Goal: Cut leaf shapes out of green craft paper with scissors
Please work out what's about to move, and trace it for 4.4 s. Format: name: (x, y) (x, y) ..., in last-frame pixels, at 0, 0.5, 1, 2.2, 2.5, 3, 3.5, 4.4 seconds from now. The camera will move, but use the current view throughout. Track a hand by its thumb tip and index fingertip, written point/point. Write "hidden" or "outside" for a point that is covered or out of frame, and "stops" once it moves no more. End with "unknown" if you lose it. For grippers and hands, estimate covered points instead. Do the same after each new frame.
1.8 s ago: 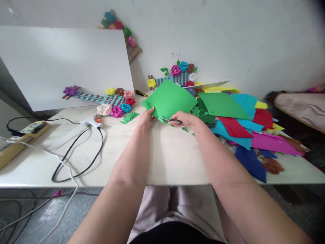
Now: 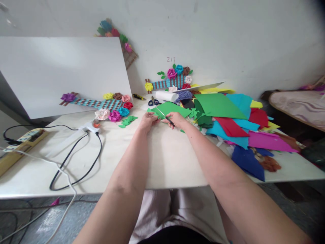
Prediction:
black-handled scissors: (167, 118) (171, 117) (171, 121) (167, 126) stops
small green paper leaf: (156, 117) (159, 118) (161, 116) stops
left hand: (159, 116)/(153, 113) (160, 116)/(156, 114) (161, 115)/(160, 116) (161, 114)/(160, 115) (161, 114)/(160, 115) (162, 114)/(160, 116) (162, 115)/(160, 116) (164, 115)/(163, 116)
right hand: (159, 121)/(165, 121) (169, 120)/(173, 119) (169, 125)/(168, 124) (166, 117)/(164, 120) (164, 116)/(164, 118) stops

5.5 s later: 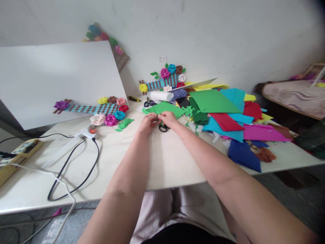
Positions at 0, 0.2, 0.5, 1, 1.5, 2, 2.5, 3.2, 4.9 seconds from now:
small green paper leaf: (157, 117) (157, 117) (157, 117) (155, 117) (154, 115) (158, 118) (158, 117) (140, 112) (130, 121)
left hand: (157, 115)/(155, 115) (158, 114)/(155, 116) (158, 114)/(153, 117) (155, 113)/(154, 115) (152, 111)/(154, 112) (157, 112)/(154, 115) (157, 112)/(155, 117) (141, 112)/(140, 113) unknown
right hand: (158, 116)/(159, 120) (157, 116)/(160, 120) (157, 117)/(159, 121) (155, 118)/(158, 120) (154, 117)/(158, 119) (155, 114)/(160, 117) (156, 114)/(160, 116) (157, 113)/(158, 116) (165, 125)/(163, 124)

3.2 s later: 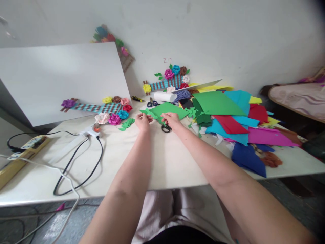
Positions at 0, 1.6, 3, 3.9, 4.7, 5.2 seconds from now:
green craft paper sheet: (169, 109) hidden (172, 109) (171, 111) (168, 109) (157, 106)
black-handled scissors: (166, 127) (165, 127) (174, 117) (170, 117) (164, 116) (165, 115)
small green paper leaf: (144, 112) (134, 120) stops
right hand: (161, 114)/(161, 117) (168, 126)/(166, 125) (168, 122)/(170, 119) (168, 124)/(162, 119) (157, 117)/(156, 110) (158, 115)/(158, 110)

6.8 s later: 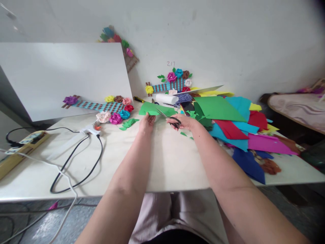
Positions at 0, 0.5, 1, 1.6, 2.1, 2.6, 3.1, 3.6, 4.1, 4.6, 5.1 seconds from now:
black-handled scissors: (168, 119) (168, 122) (164, 120) (163, 119) (163, 120) (163, 120) (163, 120) (163, 120) (165, 120) (165, 120) (159, 122)
right hand: (165, 121)/(170, 124) (165, 120)/(168, 127) (162, 118)/(164, 126) (161, 118)/(163, 125) (161, 119)/(163, 125) (160, 120)/(162, 125) (160, 120)/(163, 125) (160, 122)/(163, 126) (161, 123)/(164, 126) (161, 123)/(164, 126) (153, 126)/(160, 125)

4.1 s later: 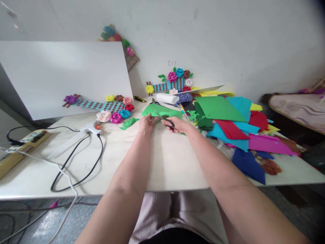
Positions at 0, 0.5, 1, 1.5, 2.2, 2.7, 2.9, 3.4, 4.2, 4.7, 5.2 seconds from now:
green craft paper sheet: (161, 111) (161, 111) (159, 112) (158, 111) (160, 110) (158, 107) (158, 108) (158, 106) (159, 106) (162, 102) (169, 102)
right hand: (162, 123)/(164, 126) (162, 123)/(164, 126) (154, 126)/(160, 124) (158, 123)/(158, 119) (161, 124)/(166, 126) (161, 124)/(167, 126) (162, 124)/(167, 126) (162, 124)/(166, 127) (160, 122)/(162, 125) stops

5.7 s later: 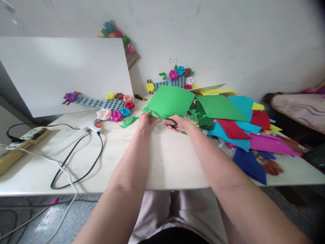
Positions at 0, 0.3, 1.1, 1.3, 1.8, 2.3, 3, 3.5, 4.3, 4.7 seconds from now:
green craft paper sheet: (170, 101) (169, 99) (170, 99) (170, 99) (171, 99) (170, 99) (175, 99) (175, 99) (175, 99) (177, 99)
left hand: (152, 111)/(152, 111) (151, 110)/(151, 110) (149, 109)/(150, 108) (150, 109)/(151, 109) (150, 109)/(151, 108) (148, 109)/(150, 107) (151, 109)/(152, 110) (150, 108)/(152, 109) (160, 113)/(155, 110) (160, 112)/(153, 108)

